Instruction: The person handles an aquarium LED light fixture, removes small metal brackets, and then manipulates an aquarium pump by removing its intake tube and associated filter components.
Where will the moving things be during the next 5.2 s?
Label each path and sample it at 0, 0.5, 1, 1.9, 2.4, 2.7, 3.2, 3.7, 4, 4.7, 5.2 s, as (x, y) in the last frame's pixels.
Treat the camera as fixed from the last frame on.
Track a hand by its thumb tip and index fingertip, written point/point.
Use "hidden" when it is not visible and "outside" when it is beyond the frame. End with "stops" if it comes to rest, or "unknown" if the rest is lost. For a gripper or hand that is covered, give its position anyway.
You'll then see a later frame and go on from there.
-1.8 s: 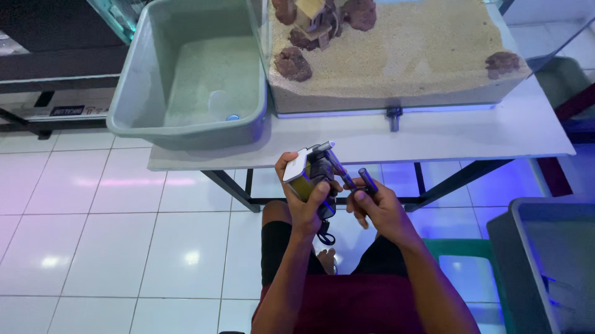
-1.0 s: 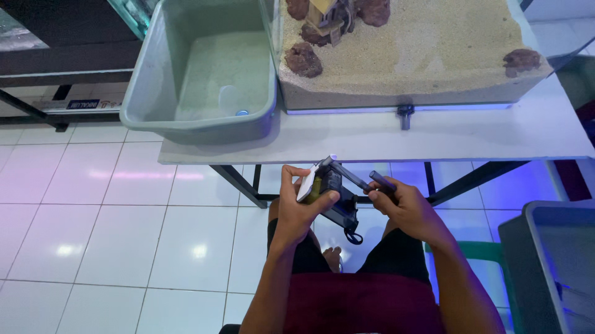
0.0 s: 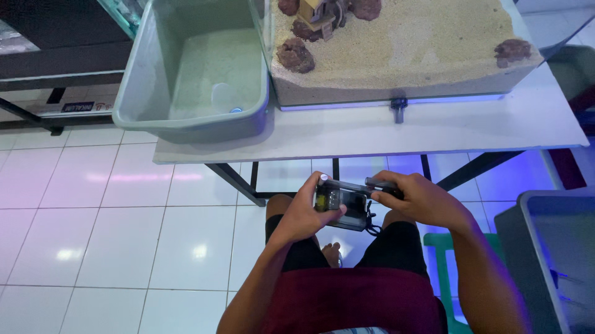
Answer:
translucent aquarium filter pump with black cord: (339, 203) (337, 201) (337, 203) (332, 199) (331, 177) (314, 158) (309, 128) (314, 125) (310, 121) stops
short gray elbow tube: (382, 186) (376, 184) (376, 187) (403, 182) (382, 195) (420, 163) (433, 122) (381, 124) (373, 120) (390, 123) (413, 142)
straight dark gray tube: hidden hidden hidden hidden hidden hidden (386, 140) hidden hidden hidden (387, 170)
short translucent gray tube: hidden hidden hidden hidden hidden hidden (369, 156) hidden hidden hidden (383, 193)
left hand: (346, 221)/(336, 195) (341, 215)/(330, 190) (341, 217)/(334, 188) (336, 215)/(330, 187) (340, 192)/(325, 163) (316, 167)/(298, 143) (318, 138)/(295, 122) (324, 135)/(301, 116) (320, 131)/(284, 102) (370, 166)/(362, 147) (370, 165)/(363, 147)
right hand: (375, 201)/(373, 200) (362, 197)/(362, 193) (363, 196)/(370, 205) (386, 188)/(389, 203) (361, 212)/(363, 198) (394, 165)/(394, 163) (409, 116)/(410, 111) (359, 132)/(359, 126) (355, 136)/(352, 129) (370, 133)/(389, 104) (402, 147)/(383, 137)

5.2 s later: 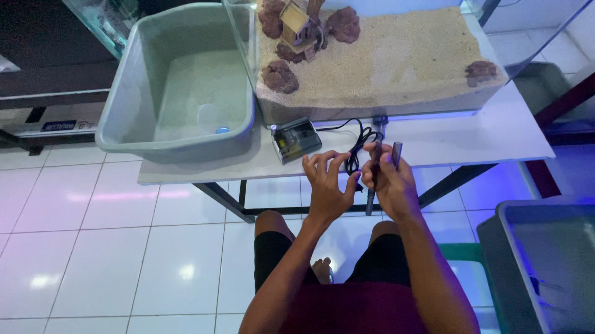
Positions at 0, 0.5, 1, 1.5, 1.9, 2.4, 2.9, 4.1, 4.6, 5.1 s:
short gray elbow tube: (396, 155) (379, 181) (370, 193) (368, 187) (376, 183) (383, 165) (402, 133) stops
gray T-shaped tube connector: (377, 151) (361, 178) (350, 189) (349, 183) (355, 184) (351, 163) (374, 163) (369, 179) (356, 182) (360, 173)
straight dark gray tube: (373, 183) hidden hidden hidden hidden (352, 195) (369, 195) (357, 209) hidden hidden
short translucent gray tube: (370, 205) hidden hidden hidden hidden (353, 221) (365, 220) (349, 231) hidden hidden
left hand: (357, 178)/(349, 161) (359, 200)/(359, 188) (357, 202)/(357, 199) (356, 187)/(360, 196) (364, 188)/(364, 202) (361, 178)/(368, 169) (378, 180)/(383, 165) (357, 202)/(367, 205) (355, 203)/(364, 218) (358, 186)/(365, 205)
right hand: (386, 160)/(368, 151) (376, 191)/(361, 173) (359, 207)/(357, 203) (363, 199)/(364, 207) (371, 194)/(368, 203) (373, 176)/(372, 167) (395, 146)/(408, 141) (370, 191)/(357, 192) (361, 194)/(342, 196) (366, 181)/(346, 186)

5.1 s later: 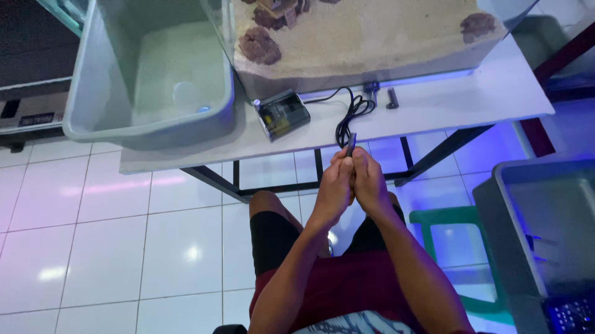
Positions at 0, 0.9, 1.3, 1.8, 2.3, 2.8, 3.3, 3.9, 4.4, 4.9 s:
gray T-shaped tube connector: (351, 145) (409, 97) stops
straight dark gray tube: hidden (338, 194) (346, 172) (351, 152) (357, 124) (358, 130) (367, 149) (401, 124) (420, 94) (415, 96)
short translucent gray tube: hidden (339, 215) (346, 190) hidden hidden hidden (342, 157) (372, 145) (396, 139) (407, 112)
left hand: (350, 158)/(358, 177) (338, 184)/(353, 170) (343, 179)/(359, 167) (348, 169)/(363, 165) (354, 139)/(365, 147) (347, 152)/(359, 145) (341, 166)/(344, 146) (375, 157)/(369, 129) (405, 165)/(391, 128) (406, 132)/(403, 101)
right hand: (358, 153)/(338, 159) (410, 103)/(414, 95) (418, 101)/(418, 98) (353, 153)/(339, 158) (359, 124)/(341, 137) (357, 136)/(349, 141) (374, 152)/(371, 132) (392, 147)/(407, 109) (417, 114)/(416, 83) (447, 86)/(439, 72)

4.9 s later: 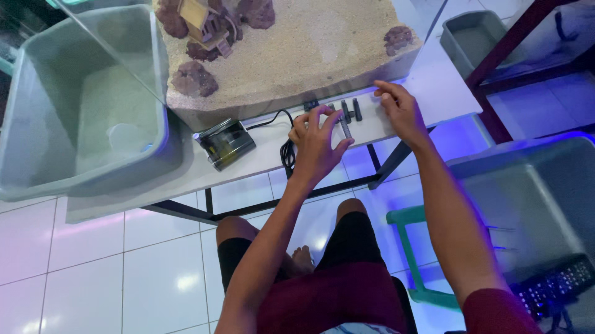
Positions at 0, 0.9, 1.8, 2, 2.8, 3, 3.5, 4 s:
translucent aquarium filter pump with black cord: (226, 144) (226, 144) (226, 144) (226, 144) (226, 149) (221, 151) (227, 161) (235, 172)
short translucent gray tube: (345, 128) (339, 113) stops
left hand: (350, 147)/(341, 118) (346, 134)/(338, 103) (268, 162)/(245, 142) (245, 164)/(202, 147) (243, 169)/(201, 143) (235, 170)/(192, 145) (230, 187)/(202, 161) (257, 195)/(208, 178)
right hand: (382, 98)/(373, 85) (376, 107)/(366, 97) (313, 164)/(317, 136) (294, 172)/(296, 142) (280, 170)/(280, 150) (291, 164)/(284, 150) (292, 190)/(314, 148) (289, 183)/(316, 138)

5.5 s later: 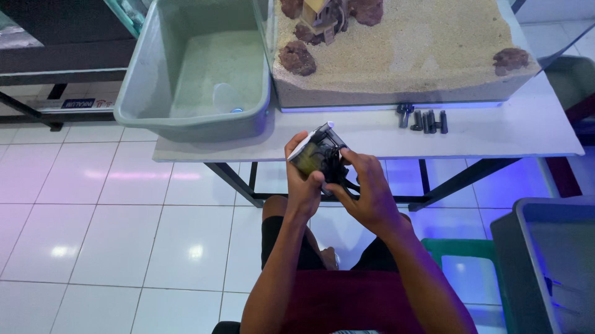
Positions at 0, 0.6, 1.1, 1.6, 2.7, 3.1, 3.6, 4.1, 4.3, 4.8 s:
translucent aquarium filter pump with black cord: (319, 155) (332, 128) (328, 122) (328, 122) (331, 118) stops
left hand: (322, 183)/(305, 140) (332, 138)/(316, 114) (337, 138)/(311, 115) (336, 136)/(308, 118) (350, 157)/(318, 116) (369, 162)/(350, 131) (408, 139)/(412, 127) (403, 137)/(411, 125) (404, 129)/(412, 122) (402, 128)/(409, 123)
right hand: (330, 191)/(345, 156) (341, 161)/(337, 123) (337, 159)/(329, 121) (339, 133)/(345, 106) (342, 158)/(350, 143) (362, 163)/(374, 148) (414, 136)/(431, 106) (405, 137)/(409, 117) (411, 129)/(410, 119) (414, 114)/(410, 112)

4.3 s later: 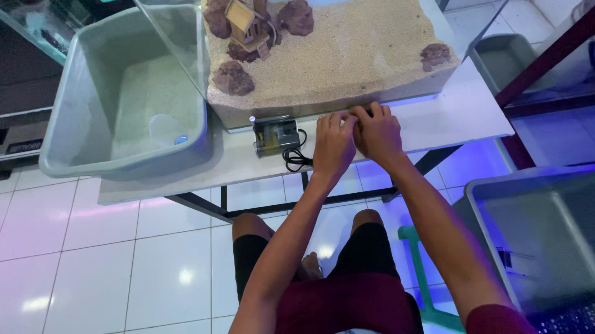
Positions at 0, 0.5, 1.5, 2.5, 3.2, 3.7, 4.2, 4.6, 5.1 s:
left hand: (350, 132)/(356, 125) (346, 133)/(352, 127) (452, 152)/(479, 153) (536, 201)/(548, 222) (522, 196)/(511, 195) (544, 210)/(545, 206) (539, 213)/(541, 202) (465, 181)/(468, 167) (359, 156)/(355, 140)
right hand: (358, 130)/(355, 121) (357, 117)/(352, 116) (472, 180)/(462, 176) (494, 332)/(491, 317) (460, 226)/(464, 219) (490, 226)/(501, 210) (523, 228)/(542, 213) (460, 195)/(474, 171) (359, 168)/(369, 138)

